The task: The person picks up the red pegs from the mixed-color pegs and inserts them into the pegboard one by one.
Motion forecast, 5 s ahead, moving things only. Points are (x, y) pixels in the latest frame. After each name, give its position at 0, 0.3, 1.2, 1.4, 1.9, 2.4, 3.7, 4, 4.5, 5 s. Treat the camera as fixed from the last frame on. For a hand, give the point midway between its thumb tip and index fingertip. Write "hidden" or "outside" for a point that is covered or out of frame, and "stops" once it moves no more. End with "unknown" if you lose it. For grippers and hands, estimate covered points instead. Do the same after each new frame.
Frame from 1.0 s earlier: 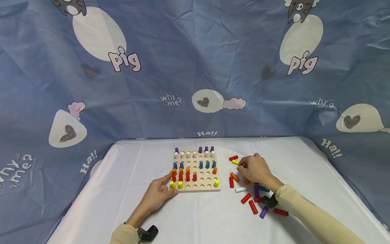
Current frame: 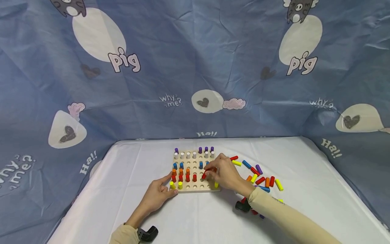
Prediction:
right hand: (201, 171) (199, 172) (200, 173) (201, 174) (200, 175) (198, 175) (223, 158) (224, 158) (225, 161) (226, 152)

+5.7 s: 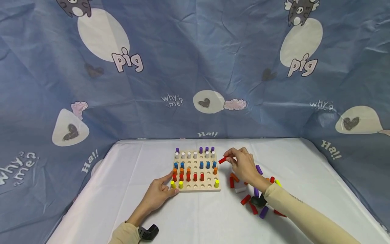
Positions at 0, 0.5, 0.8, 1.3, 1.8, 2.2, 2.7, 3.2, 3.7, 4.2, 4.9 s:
red peg: (223, 160) (217, 171) (213, 175) (211, 177) stops
red peg: (255, 171) (255, 171) (255, 171) (255, 171) (255, 171) (255, 171) (255, 170) (256, 170) (254, 168) (248, 163) (230, 169)
right hand: (221, 158) (215, 167) (211, 171) (208, 173) (205, 175) (205, 175) (229, 163) (246, 167) (246, 168) (243, 164) (227, 167)

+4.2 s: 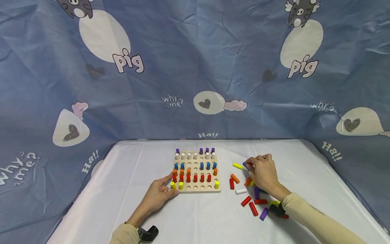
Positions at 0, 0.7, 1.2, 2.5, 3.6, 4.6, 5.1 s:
red peg: (249, 165) (231, 170) (220, 177) (216, 178) stops
red peg: (232, 184) (232, 184) (232, 184) hidden (230, 181) (216, 164) (207, 157)
right hand: (243, 166) (227, 168) (217, 174) (212, 176) (223, 185) (214, 161) (205, 154)

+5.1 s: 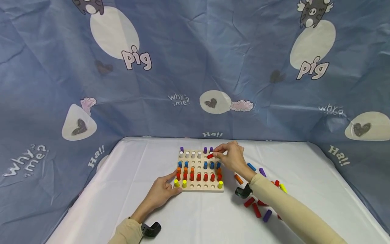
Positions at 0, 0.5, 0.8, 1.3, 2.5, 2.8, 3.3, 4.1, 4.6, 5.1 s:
red peg: (211, 156) (193, 153) (186, 157) (183, 160) stops
red peg: (266, 183) (266, 183) (266, 183) (266, 183) (266, 183) (266, 183) (266, 183) (265, 184) (264, 184) (260, 175)
right hand: (209, 153) (191, 150) (183, 153) (179, 157) (174, 158) (175, 154) (221, 158) (259, 182) (261, 184) (256, 175)

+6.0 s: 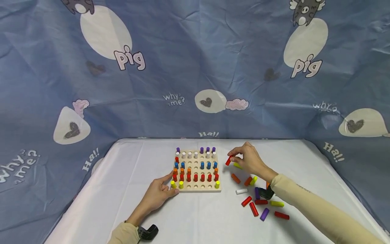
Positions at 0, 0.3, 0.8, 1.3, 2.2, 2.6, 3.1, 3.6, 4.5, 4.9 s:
red peg: (229, 161) (218, 158) (199, 154) (189, 159) (184, 159) stops
right hand: (225, 158) (216, 155) (197, 152) (187, 156) (180, 158) (179, 159) (178, 160) (188, 154) (237, 185) (244, 202)

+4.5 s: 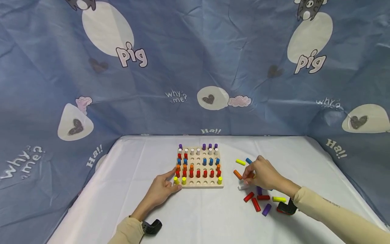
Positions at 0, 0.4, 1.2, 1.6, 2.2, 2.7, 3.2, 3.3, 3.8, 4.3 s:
red peg: (249, 197) (247, 198) (243, 194) (241, 184) (227, 165) (217, 158) (206, 154) (204, 153) (196, 155) (194, 156)
right hand: (239, 181) (246, 197) (242, 195) (238, 182) (226, 163) (215, 155) (204, 152) (201, 151) (192, 152) (190, 153)

